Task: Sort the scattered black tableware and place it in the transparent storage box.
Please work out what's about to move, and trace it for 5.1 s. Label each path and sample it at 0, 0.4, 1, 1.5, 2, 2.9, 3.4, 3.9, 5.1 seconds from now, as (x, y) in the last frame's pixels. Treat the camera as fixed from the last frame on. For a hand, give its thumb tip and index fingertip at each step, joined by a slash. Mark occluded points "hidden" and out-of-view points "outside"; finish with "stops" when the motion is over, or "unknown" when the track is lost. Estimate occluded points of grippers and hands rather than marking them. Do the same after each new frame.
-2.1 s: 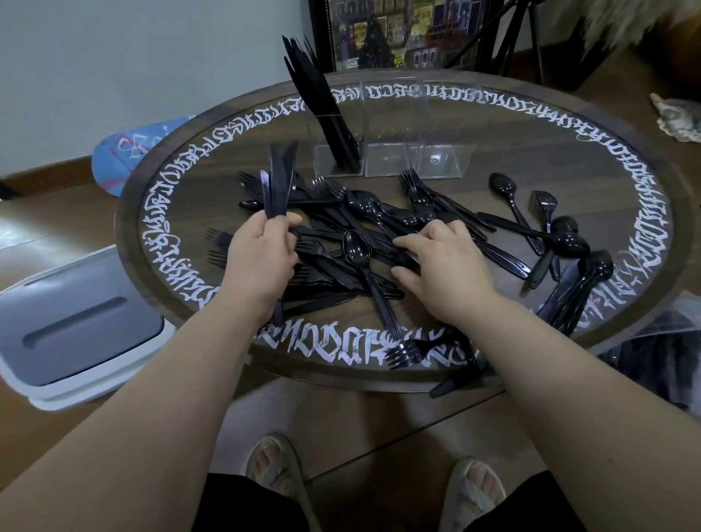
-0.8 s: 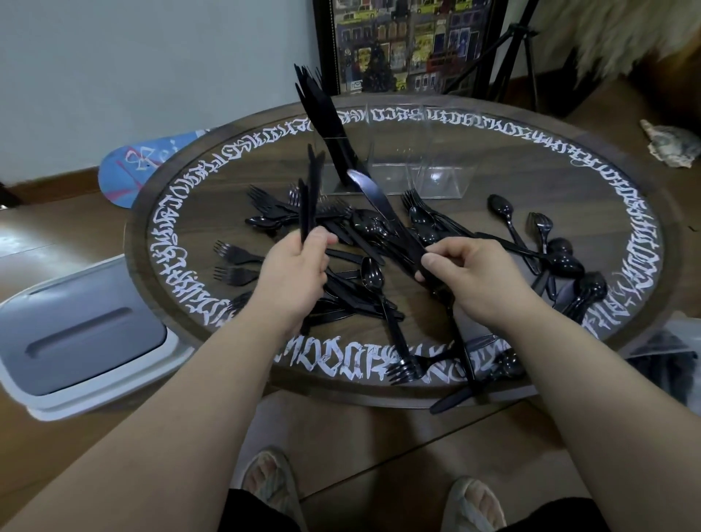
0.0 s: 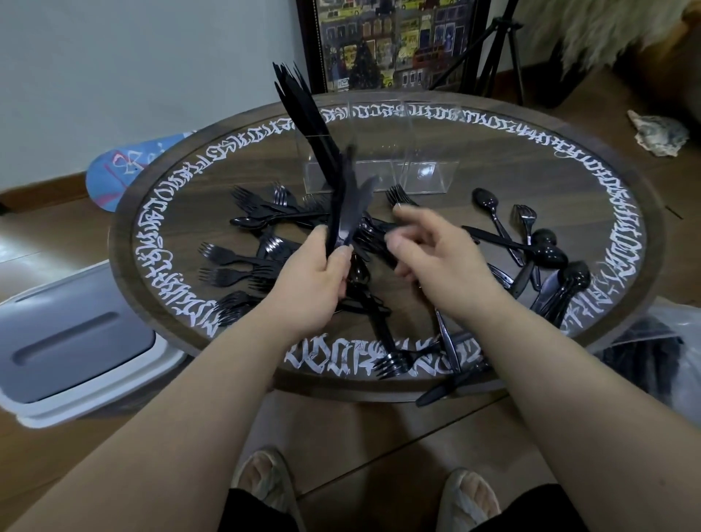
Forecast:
bunch of black plastic knives: (344, 214) (377, 275) (378, 274) (377, 274) (372, 272) (365, 234) (363, 233) (359, 235) (411, 242)
left hand: (347, 242)/(350, 253) (376, 287)/(359, 282) (381, 284)/(378, 272) (384, 291)/(362, 272) (367, 276)/(353, 274) (362, 252)/(344, 259) (356, 248)/(342, 261) (354, 248)/(339, 255) (405, 256)/(387, 267)
right hand: (388, 237)/(388, 204) (402, 230)/(384, 225) (378, 239)/(394, 261) (391, 236)/(401, 260) (395, 238)/(406, 266) (452, 269)/(451, 246) (451, 271)/(452, 238) (454, 279)/(462, 242) (523, 283)/(554, 298)

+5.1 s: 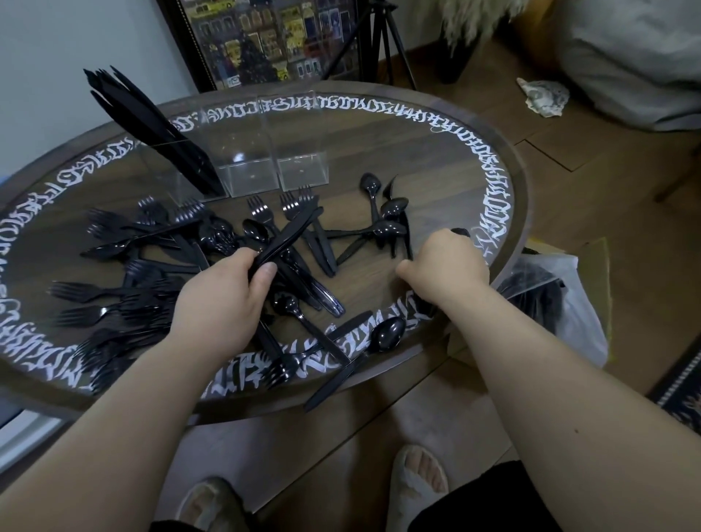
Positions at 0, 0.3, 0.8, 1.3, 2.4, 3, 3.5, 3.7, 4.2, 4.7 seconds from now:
bunch of black plastic knives: (278, 241) (258, 246) (278, 245) (253, 244) (152, 249) (132, 250) (96, 254) (84, 256) (95, 259) (102, 261)
black plastic knife: hidden (418, 237) (430, 283) (382, 237) (253, 266) (272, 265) (221, 270) (189, 268) (218, 229) (224, 227)
black plastic spoon: (359, 360) (359, 360) (359, 360) (359, 360) (359, 360) (359, 360) (373, 363) (355, 383) (367, 385) (367, 385)
black plastic spoon: (309, 326) (309, 326) (309, 326) (309, 326) hidden (306, 321) (320, 319) (325, 318) (337, 316) (337, 316)
black plastic spoon: hidden hidden hidden hidden (256, 313) (256, 313) (241, 315) (189, 327) (195, 318) (195, 318)
left hand: (272, 257)/(260, 271) (252, 261)/(242, 275) (271, 262)/(257, 275) (246, 260)/(236, 270) (141, 264)/(138, 281) (119, 268)/(119, 284) (89, 269)/(90, 287) (73, 275)/(74, 294) (93, 278)/(88, 290) (98, 279)/(95, 292)
right hand: (403, 261)/(428, 271) (425, 249)/(429, 253) (445, 295)/(420, 261) (392, 252)/(382, 217) (266, 273)/(244, 238) (287, 263)/(268, 234) (244, 269)/(220, 248) (212, 265)/(177, 244) (230, 244)/(232, 242) (252, 258)/(259, 258)

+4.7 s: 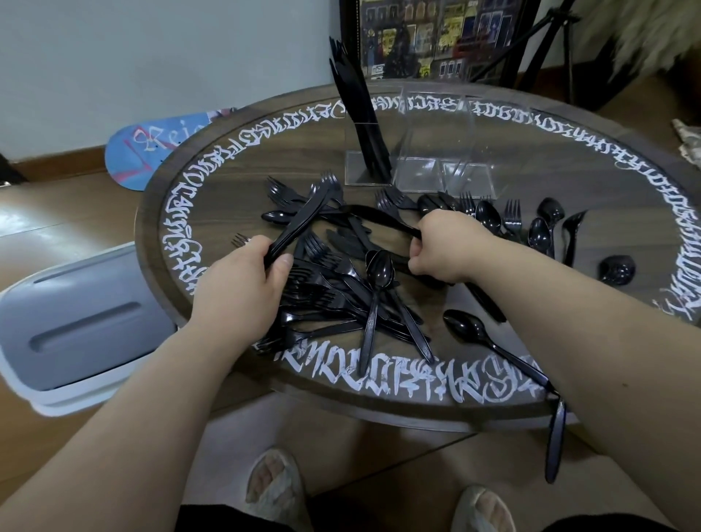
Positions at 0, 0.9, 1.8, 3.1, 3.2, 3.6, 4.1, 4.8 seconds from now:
bunch of black plastic knives: (291, 230) (297, 228) (283, 206) (211, 207) (213, 208) (218, 205) (212, 212) (214, 211)
black plastic knife: (394, 223) (399, 241) (340, 200) hidden hidden hidden hidden hidden
black plastic knife: (392, 261) (403, 269) (330, 208) hidden hidden hidden hidden hidden
black plastic spoon: (373, 307) (373, 307) (373, 307) (383, 306) (389, 302) hidden hidden hidden
left hand: (288, 247)/(275, 258) (292, 243)/(277, 261) (291, 220)/(296, 251) (230, 218)/(225, 241) (231, 220)/(227, 242) (238, 222)/(233, 243) (230, 225)/(227, 245) (232, 226)/(232, 242)
right hand: (414, 261)/(420, 262) (415, 278)/(427, 272) (348, 239)/(350, 255) (360, 274)/(364, 233) (364, 267)/(372, 226) (360, 288)/(364, 257) (360, 274)/(367, 263) (323, 269)/(330, 240)

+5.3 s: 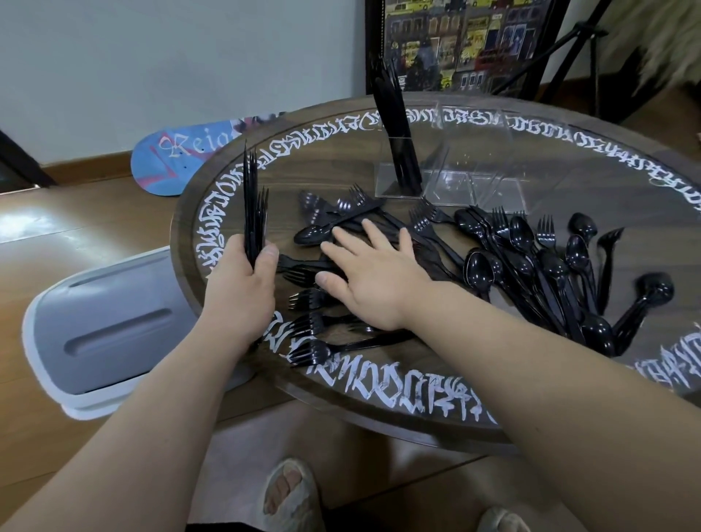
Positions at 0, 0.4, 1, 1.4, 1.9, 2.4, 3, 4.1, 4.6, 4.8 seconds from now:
bunch of black plastic knives: (254, 223) (255, 224) (415, 268) (452, 287) (462, 289) (463, 288) (518, 26) (393, 136) stops
left hand: (269, 239)/(269, 255) (271, 238)/(270, 255) (410, 287)/(387, 284) (473, 302)/(452, 282) (500, 318)/(469, 290) (491, 317)/(464, 296) (404, 138)/(395, 89) (478, 396)/(472, 318) (460, 524)/(457, 463) (440, 470)/(435, 421)
right hand: (319, 271)/(323, 239) (386, 286)/(373, 251) (527, 170)/(481, 179) (497, 248)/(515, 303) (499, 254)/(513, 280) (518, 247)/(527, 260) outside/(530, 19) (585, 401)/(583, 388) outside/(482, 480) (469, 475)/(469, 425)

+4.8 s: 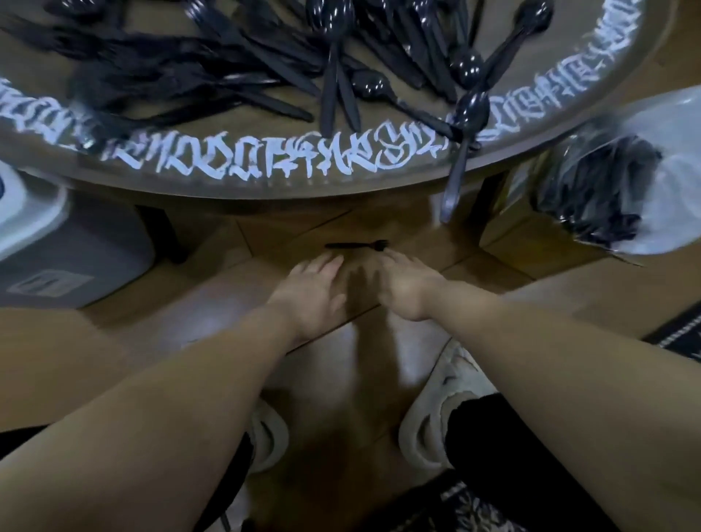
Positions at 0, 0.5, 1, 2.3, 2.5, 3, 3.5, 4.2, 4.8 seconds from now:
black plastic fork: (357, 245) (357, 245) (345, 290) (320, 85) (312, 5) outside outside outside outside
left hand: (345, 289)/(339, 249) (328, 298)/(318, 262) (324, 302)/(318, 268) (261, 150)/(301, 142) (271, 77)/(311, 72) (311, 17)/(326, 2) outside outside outside
right hand: (379, 290)/(379, 251) (359, 274)/(357, 240) (363, 292)/(353, 287) (466, 134)/(449, 124) (439, 118)/(416, 121) outside/(439, 2) (422, 22)/(441, 36) outside outside

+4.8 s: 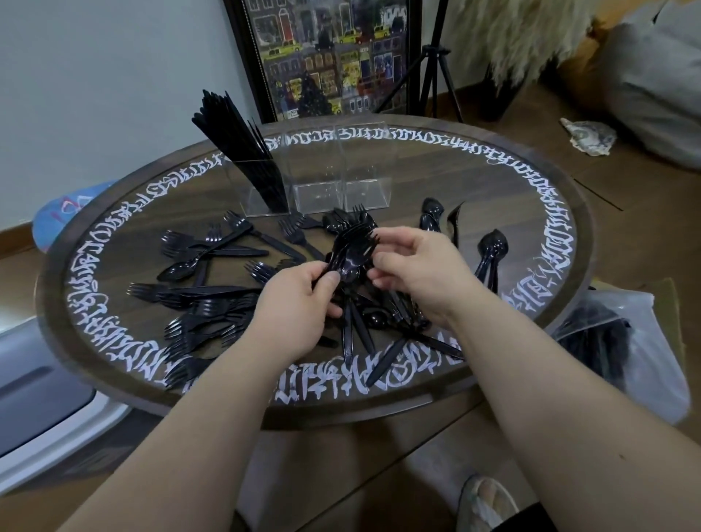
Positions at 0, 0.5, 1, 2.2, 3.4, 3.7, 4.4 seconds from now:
bunch of black plastic forks: (353, 250) (351, 270) (266, 232) (187, 234) (280, 262) (291, 263) (215, 250)
black plastic fork: (305, 243) (305, 243) (305, 243) (266, 227) hidden hidden hidden
left hand: (334, 268)/(344, 285) (329, 270)/(343, 297) (260, 252)/(274, 271) (187, 258)/(187, 288) (278, 282)/(273, 295) (293, 280)/(291, 297) (214, 272)/(205, 298)
right hand: (374, 261)/(368, 239) (372, 267)/(370, 261) (347, 246)/(341, 243) (285, 236)/(297, 234) (305, 257)/(293, 232) (310, 250)/(300, 219) (298, 308)/(310, 299)

